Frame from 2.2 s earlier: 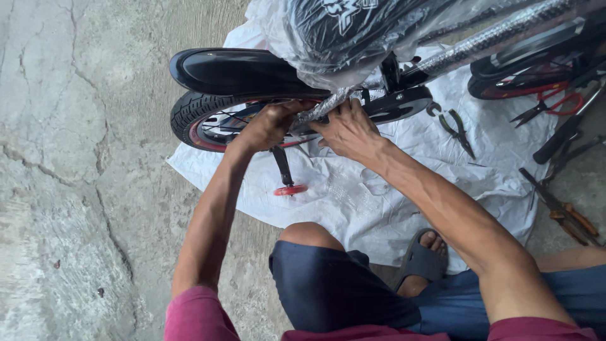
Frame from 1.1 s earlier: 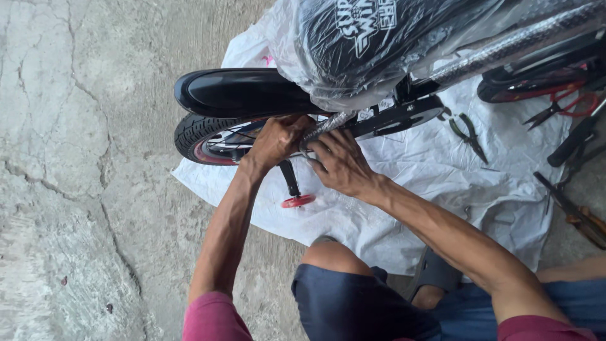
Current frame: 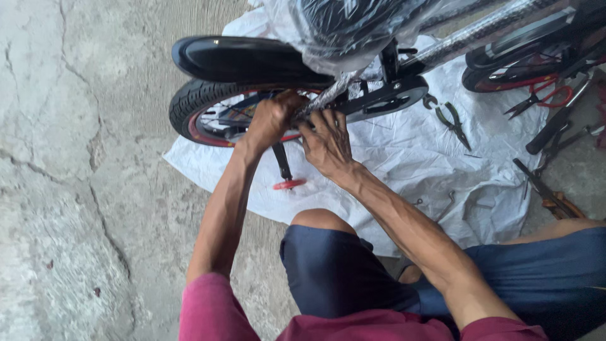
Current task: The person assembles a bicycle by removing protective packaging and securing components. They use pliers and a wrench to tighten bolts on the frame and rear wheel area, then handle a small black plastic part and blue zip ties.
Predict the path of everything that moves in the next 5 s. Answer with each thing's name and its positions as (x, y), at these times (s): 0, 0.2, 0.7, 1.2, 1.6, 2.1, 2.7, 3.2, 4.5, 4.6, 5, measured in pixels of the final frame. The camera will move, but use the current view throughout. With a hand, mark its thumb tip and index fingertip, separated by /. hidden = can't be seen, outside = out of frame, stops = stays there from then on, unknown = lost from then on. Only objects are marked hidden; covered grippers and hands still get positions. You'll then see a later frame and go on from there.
white plastic strip: hidden hidden hidden hidden hidden hidden hidden hidden hidden (370, 171) (359, 176)
left hand: (294, 110)/(304, 104) (290, 116)/(302, 104) (292, 119)/(304, 104) (293, 112)/(303, 101) (292, 117)/(294, 106) (289, 117)/(287, 108) (295, 129)/(295, 125) (291, 128)/(290, 118) (295, 126)/(293, 118) (295, 127)/(293, 118) (298, 123)/(294, 113)
right hand: (305, 137)/(298, 125) (309, 140)/(293, 129) (306, 142)/(287, 128) (305, 141)/(294, 124) (301, 140)/(298, 124) (298, 142)/(299, 128) (306, 121)/(308, 118) (305, 121)/(306, 119) (375, 195)/(378, 183) (369, 191)/(372, 179) (359, 178)/(361, 175)

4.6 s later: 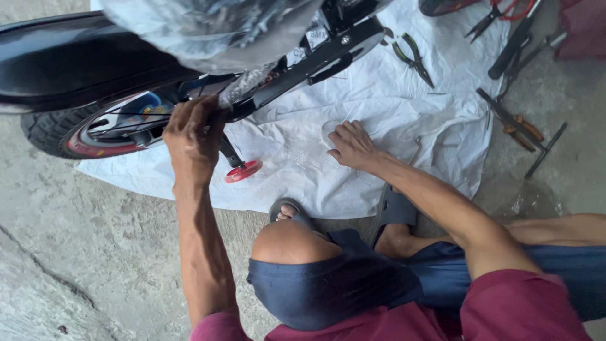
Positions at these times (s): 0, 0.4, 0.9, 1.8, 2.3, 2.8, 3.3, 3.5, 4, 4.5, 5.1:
white plastic strip: (329, 131) (317, 138) (265, 134) (249, 130) (248, 124) (255, 108) (241, 100) (249, 98) (252, 95) (254, 94) (249, 90)
left hand: (223, 110)/(217, 100) (224, 106)/(215, 94) (227, 104)/(213, 97) (229, 115)/(222, 103) (231, 107)/(225, 95) (228, 105)/(221, 95) (232, 99)/(219, 100) (235, 100)/(219, 100) (237, 99)/(225, 79) (237, 103)/(227, 82) (237, 105)/(224, 82)
right hand: (331, 153)/(332, 139) (317, 140)/(319, 135) (257, 132)/(255, 126) (235, 97)/(231, 102) (249, 149)/(240, 118) (272, 130)/(242, 96) (278, 121)/(253, 96) (281, 116)/(263, 91) (277, 113)/(260, 94) (264, 126)/(251, 98) (262, 120)/(251, 97)

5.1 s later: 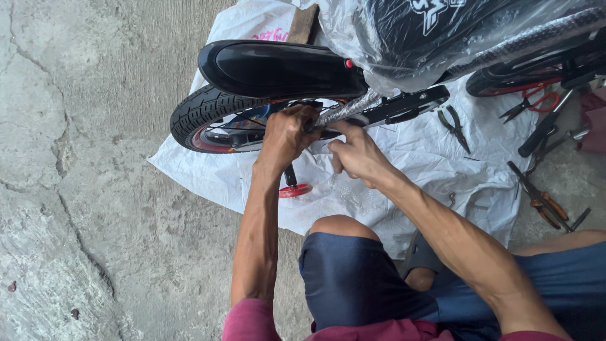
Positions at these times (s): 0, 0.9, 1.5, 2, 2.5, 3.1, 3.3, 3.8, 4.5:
white plastic strip: (331, 123) (330, 116) hidden hidden hidden (320, 160) (325, 160) (335, 128) (339, 129)
left hand: (320, 132)/(316, 113) (322, 129)/(310, 108) (295, 123)/(295, 124) (298, 120)/(286, 114) (279, 135)/(291, 126) (312, 136)/(306, 125) (307, 134)/(307, 122) (317, 130)/(313, 118) (324, 132)/(314, 118)
right hand: (338, 148)/(329, 129) (333, 136)/(338, 113) (279, 138)/(284, 119) (265, 132)/(271, 114) (249, 133)/(247, 114) (327, 186)/(333, 189) (334, 185)/(341, 188) (367, 141)/(343, 117) (354, 136)/(340, 125)

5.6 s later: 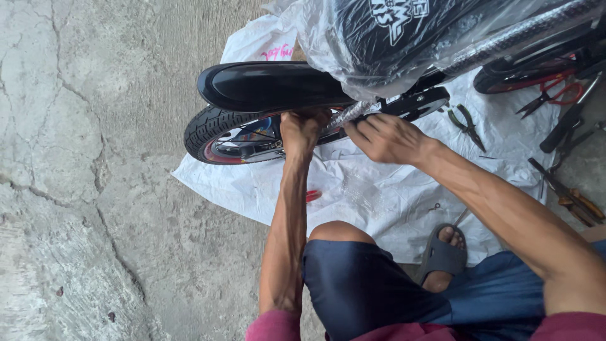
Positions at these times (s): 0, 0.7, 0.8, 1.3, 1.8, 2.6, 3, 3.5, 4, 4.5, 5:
white plastic strip: (343, 123) (311, 117) (309, 118) hidden hidden hidden hidden hidden hidden hidden hidden
left hand: (325, 116)/(321, 111) (306, 123)/(301, 117) (306, 128)/(300, 122) (299, 149)/(292, 141) (292, 157)/(295, 156) (315, 161)/(316, 154) (305, 135)/(310, 122) (329, 128)/(322, 109) (338, 172)/(339, 153) (448, 261)/(449, 245) outside
right hand: (359, 135)/(343, 123) (317, 134)/(316, 115) (316, 130)/(312, 117) (271, 154)/(266, 138) (284, 175)/(285, 168) (326, 136)/(325, 133) (328, 149)/(327, 144) (491, 159)/(466, 127) (482, 196)/(469, 178) outside outside

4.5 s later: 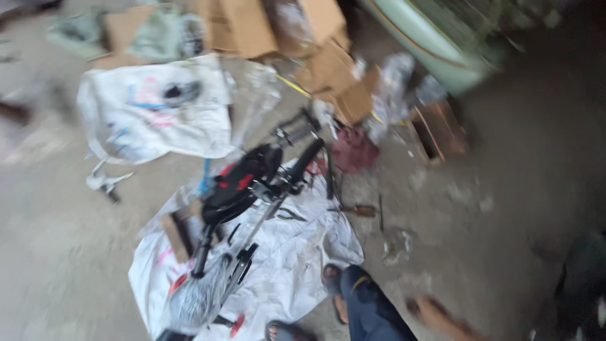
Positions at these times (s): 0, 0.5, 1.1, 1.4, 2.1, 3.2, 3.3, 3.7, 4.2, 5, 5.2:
black plastic bicycle pedal: hidden hidden hidden hidden hidden (159, 109) (159, 113) (161, 128) (164, 140) (129, 107) (130, 96)
clear plastic bag of black parts: (180, 93) (180, 93) (180, 93) (180, 93) (158, 91) (157, 83) stops
left hand: (290, 338)/(290, 326) (388, 243)/(380, 240) (361, 90)/(356, 90) (264, 62)/(257, 58) (154, 82)/(149, 81) (167, 100)/(149, 111) (165, 104)/(148, 115) (162, 118)/(152, 132) (161, 131)/(154, 145) (134, 101)/(118, 112) (136, 94)/(116, 100)
right hand: (402, 291)/(398, 280) (451, 139)/(449, 139) (327, 19)/(321, 20) (281, 53)/(279, 55) (169, 97)/(163, 95) (157, 103)/(152, 101) (157, 108)/(152, 106) (156, 125)/(151, 123) (157, 139)/(154, 138) (141, 108)/(118, 102) (141, 104)/(117, 94)

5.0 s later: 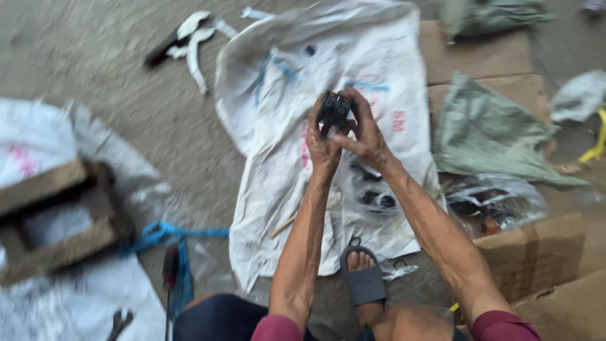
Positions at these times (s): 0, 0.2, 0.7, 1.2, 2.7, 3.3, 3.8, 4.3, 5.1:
black plastic bicycle pedal: (334, 110) (359, 111) (372, 119) (384, 118) (402, 119) (416, 131) (423, 131) (428, 130) (417, 123)
left hand: (349, 118)/(324, 88) (365, 122)/(349, 87) (377, 131)/(364, 93) (393, 142)/(372, 100) (410, 151)/(392, 104) (417, 139)/(404, 131) (421, 141)/(410, 135) (424, 133)/(421, 129) (421, 130)/(406, 126)
right hand: (331, 134)/(344, 88) (342, 131)/(363, 87) (355, 136)/(374, 96) (378, 138)/(381, 99) (400, 141)/(398, 103) (415, 152)/(410, 113) (422, 154)/(417, 115) (425, 152)/(423, 115) (410, 148)/(420, 103)

